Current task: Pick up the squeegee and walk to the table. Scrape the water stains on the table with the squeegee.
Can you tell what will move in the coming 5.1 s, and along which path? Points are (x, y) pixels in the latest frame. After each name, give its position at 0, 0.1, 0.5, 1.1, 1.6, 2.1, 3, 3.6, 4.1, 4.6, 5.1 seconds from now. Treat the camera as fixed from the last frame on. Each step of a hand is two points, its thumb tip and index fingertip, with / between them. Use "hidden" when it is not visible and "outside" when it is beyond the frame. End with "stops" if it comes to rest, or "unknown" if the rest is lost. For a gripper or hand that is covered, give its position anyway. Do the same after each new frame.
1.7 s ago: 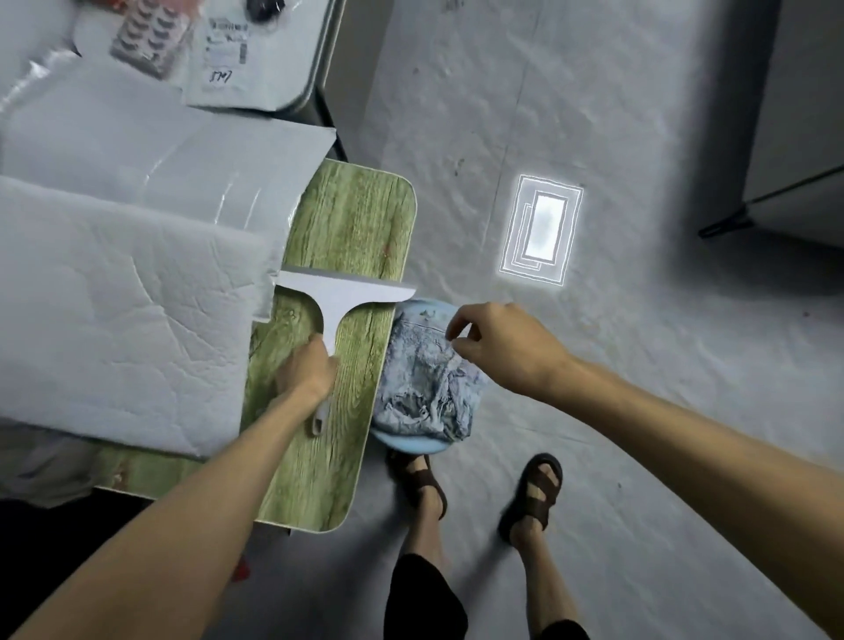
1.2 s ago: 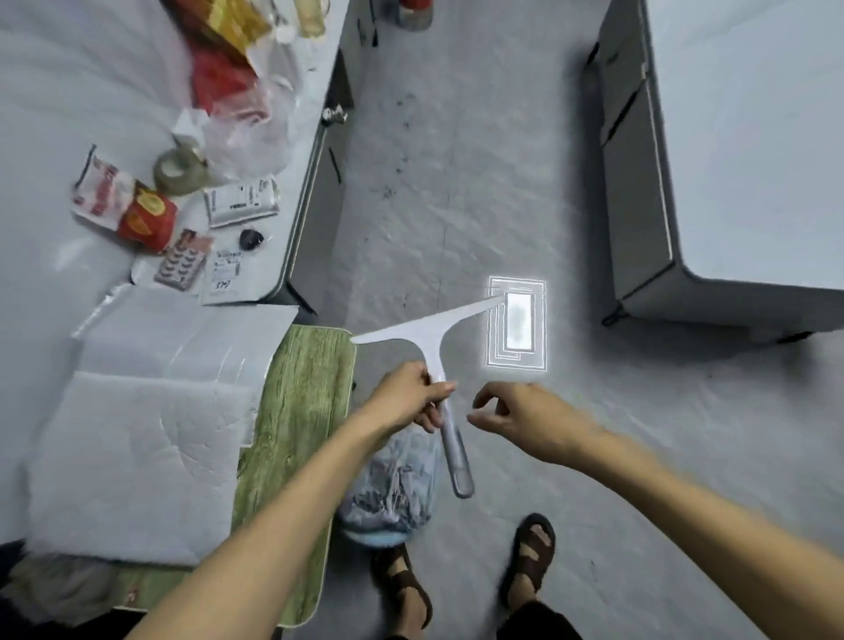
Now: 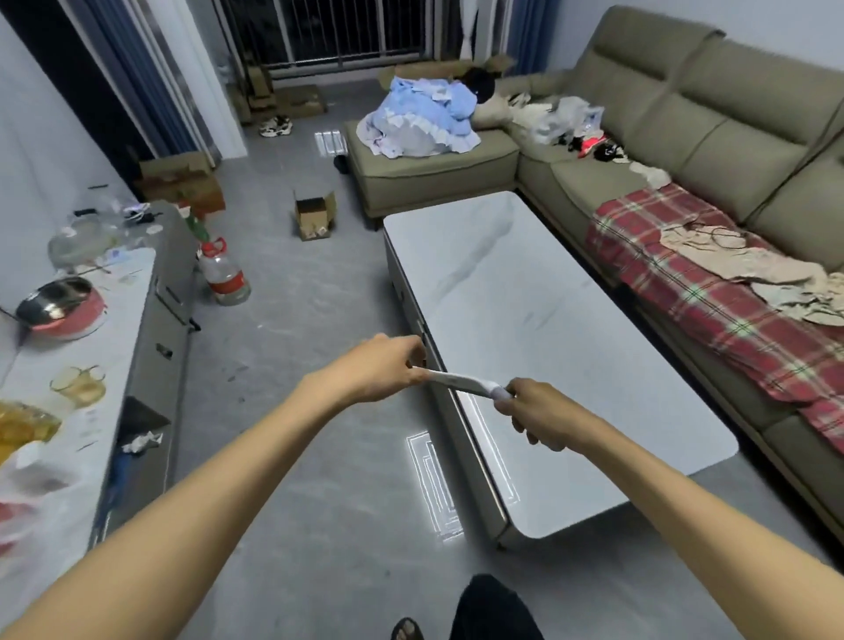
white plastic squeegee: (483, 387) (475, 363) (451, 236) (440, 149) (461, 142) (478, 171) (497, 184) (517, 184) (495, 192) (476, 182) (474, 191)
left hand: (434, 371)/(423, 360) (431, 337)/(423, 329) (419, 221)/(416, 220) (410, 143)/(413, 147) (427, 129)/(433, 132) (443, 174)/(447, 177) (453, 205)/(459, 207) (453, 204)/(460, 207) (451, 203)/(459, 206) (446, 197)/(450, 194) (442, 195)/(449, 195)
right hand: (498, 395)/(508, 413) (487, 362)/(501, 383) (461, 234)/(473, 252) (452, 157)/(451, 166) (467, 152)/(461, 158) (479, 176)/(479, 182) (496, 193)/(499, 194) (518, 191)/(515, 195) (496, 196)/(496, 201) (473, 192)/(478, 191) (475, 200)/(478, 196)

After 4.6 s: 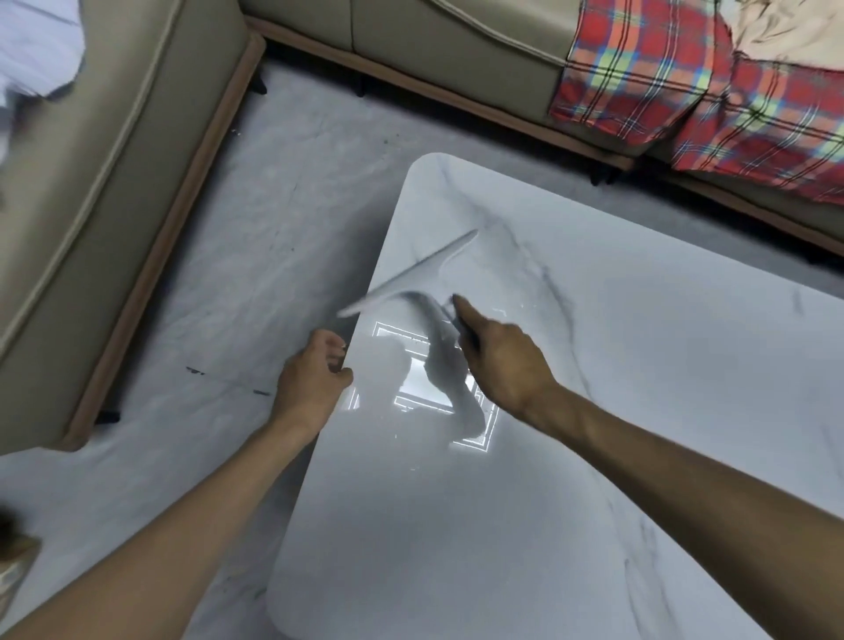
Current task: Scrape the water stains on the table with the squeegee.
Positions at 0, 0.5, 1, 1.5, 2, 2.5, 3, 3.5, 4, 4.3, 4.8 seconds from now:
white plastic squeegee: (427, 280) (494, 347) (450, 382) (587, 273) (608, 323) (671, 236) (624, 361) (561, 227) (596, 398) (375, 480) (510, 485)
left hand: (347, 372)/(343, 348) (340, 389)/(346, 358) (362, 415)/(366, 367) (417, 402)/(415, 375) (429, 397)/(419, 365) (428, 399)/(420, 371) (431, 401)/(416, 364) (433, 405)/(419, 367) (413, 396)/(407, 375) (312, 428)/(304, 401) (358, 487)/(349, 443)
right hand: (465, 332)/(454, 297) (549, 391)/(523, 355) (515, 406)/(486, 378) (638, 305)/(626, 285) (645, 377)/(634, 344) (677, 268)/(671, 277) (652, 410)/(645, 385) (570, 279)/(568, 263) (648, 464)/(631, 421) (438, 501)/(412, 462) (583, 519)/(551, 477)

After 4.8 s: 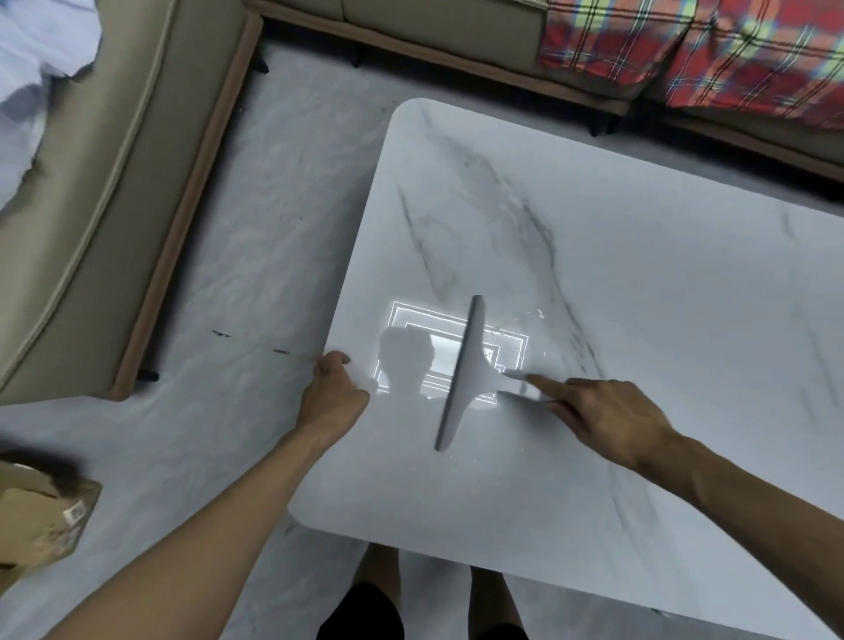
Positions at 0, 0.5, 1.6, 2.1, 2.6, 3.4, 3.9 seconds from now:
white plastic squeegee: (483, 377) (322, 460) (363, 496) (373, 546) (551, 501) (549, 515) (438, 555)
left hand: (355, 396)/(347, 362) (281, 424)/(279, 397) (293, 497)/(286, 466) (320, 498)/(316, 470) (392, 506)/(386, 470) (390, 502)/(391, 474) (342, 483)/(343, 462)
right hand: (547, 401)/(520, 369) (382, 460)/(359, 438) (427, 490)/(394, 473) (439, 543)/(410, 520) (632, 505)/(589, 480) (617, 512)/(579, 494) (490, 525)/(460, 516)

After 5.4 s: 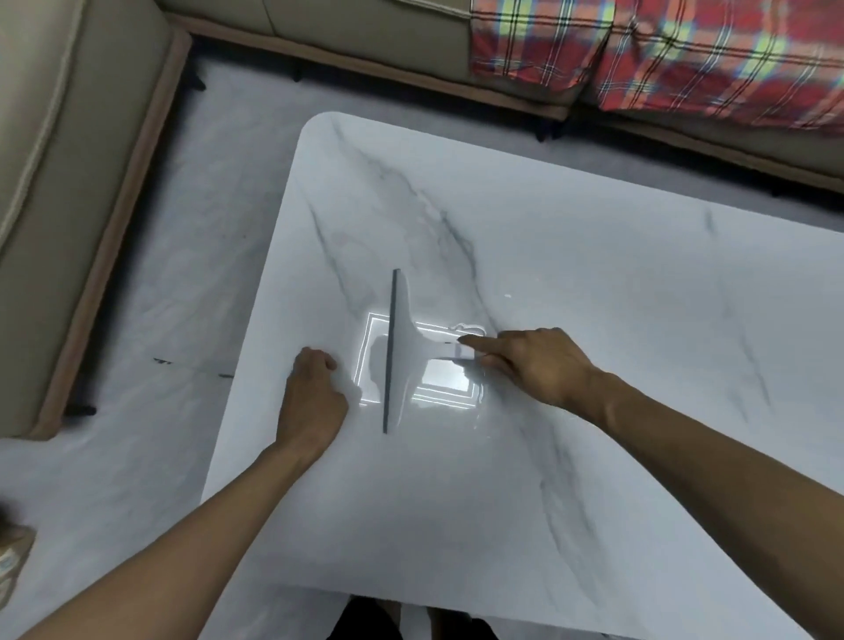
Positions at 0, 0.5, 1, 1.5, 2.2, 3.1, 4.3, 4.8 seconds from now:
white plastic squeegee: (417, 350) (541, 226) (579, 293) (669, 185) (653, 195) (671, 387) (614, 454) (438, 586)
left hand: (324, 395)/(334, 369) (390, 370)/(386, 341) (395, 370)/(391, 345) (425, 408)/(436, 388) (440, 390)/(421, 374) (435, 421)/(429, 402) (434, 511)/(421, 483) (372, 516)/(373, 499)
right hand: (484, 352)/(456, 336) (594, 254)/(592, 237) (607, 338)/(600, 318) (672, 216)/(658, 226) (662, 227)/(646, 224) (733, 419)/(706, 395) (697, 489)/(672, 462) (503, 583)/(473, 558)

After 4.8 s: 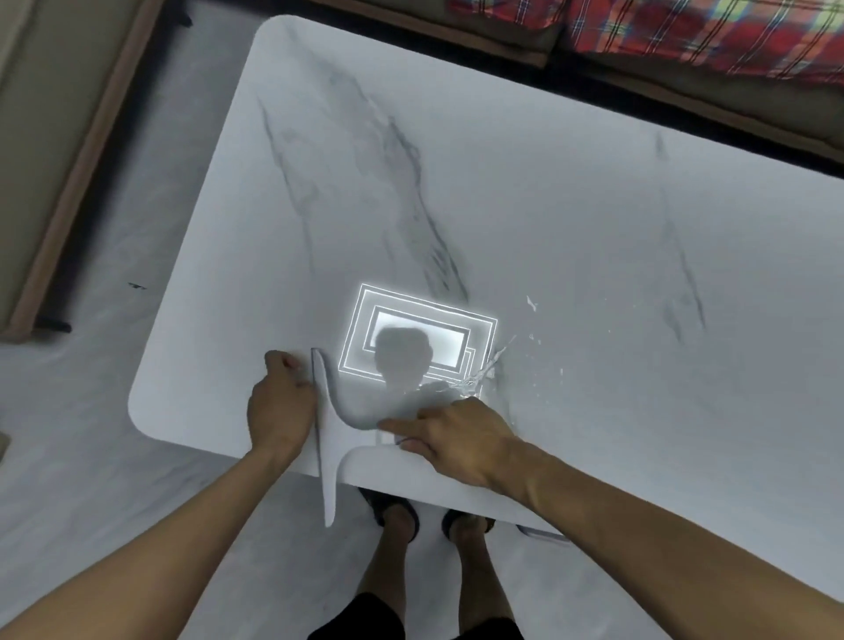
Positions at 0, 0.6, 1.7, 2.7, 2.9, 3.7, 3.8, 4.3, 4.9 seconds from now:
white plastic squeegee: (342, 435) (508, 426) (468, 415) (591, 461) (632, 453) (477, 417) (517, 389) (582, 416) (564, 349)
left hand: (293, 384)/(295, 368) (352, 427)/(349, 394) (303, 442)/(297, 404) (451, 504)/(427, 467) (452, 495)/(429, 461) (416, 481)/(416, 449) (431, 475)/(433, 444) (453, 459)/(428, 425) (464, 436)/(436, 419)
right hand: (403, 436)/(380, 418) (585, 439)/(550, 410) (542, 435)/(517, 409) (669, 454)/(632, 437) (706, 455)/(664, 435) (542, 400)/(513, 390) (583, 383)/(553, 370) (646, 416)/(607, 397) (639, 342)/(606, 331)

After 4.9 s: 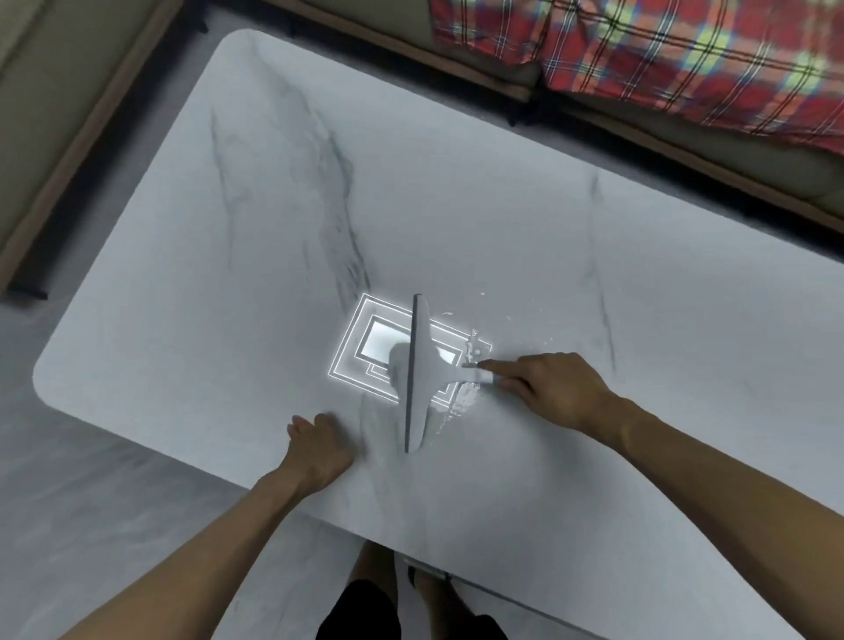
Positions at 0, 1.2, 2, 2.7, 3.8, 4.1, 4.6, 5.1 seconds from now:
white plastic squeegee: (437, 373) (584, 287) (638, 296) (664, 305) (660, 354) (663, 237) (506, 301) (633, 426)
left hand: (336, 448)/(321, 428) (429, 336)/(424, 318) (483, 351)/(466, 327) (470, 348)/(450, 330) (476, 368)/(461, 338) (449, 402)/(439, 379) (403, 453)/(403, 437) (398, 471)/(393, 478)
right hand: (507, 376)/(483, 361) (626, 317)/(619, 292) (675, 322)/(670, 295) (672, 372)/(678, 328) (720, 412)/(695, 368) (686, 275)/(677, 259) (550, 353)/(531, 318) (702, 472)/(675, 434)

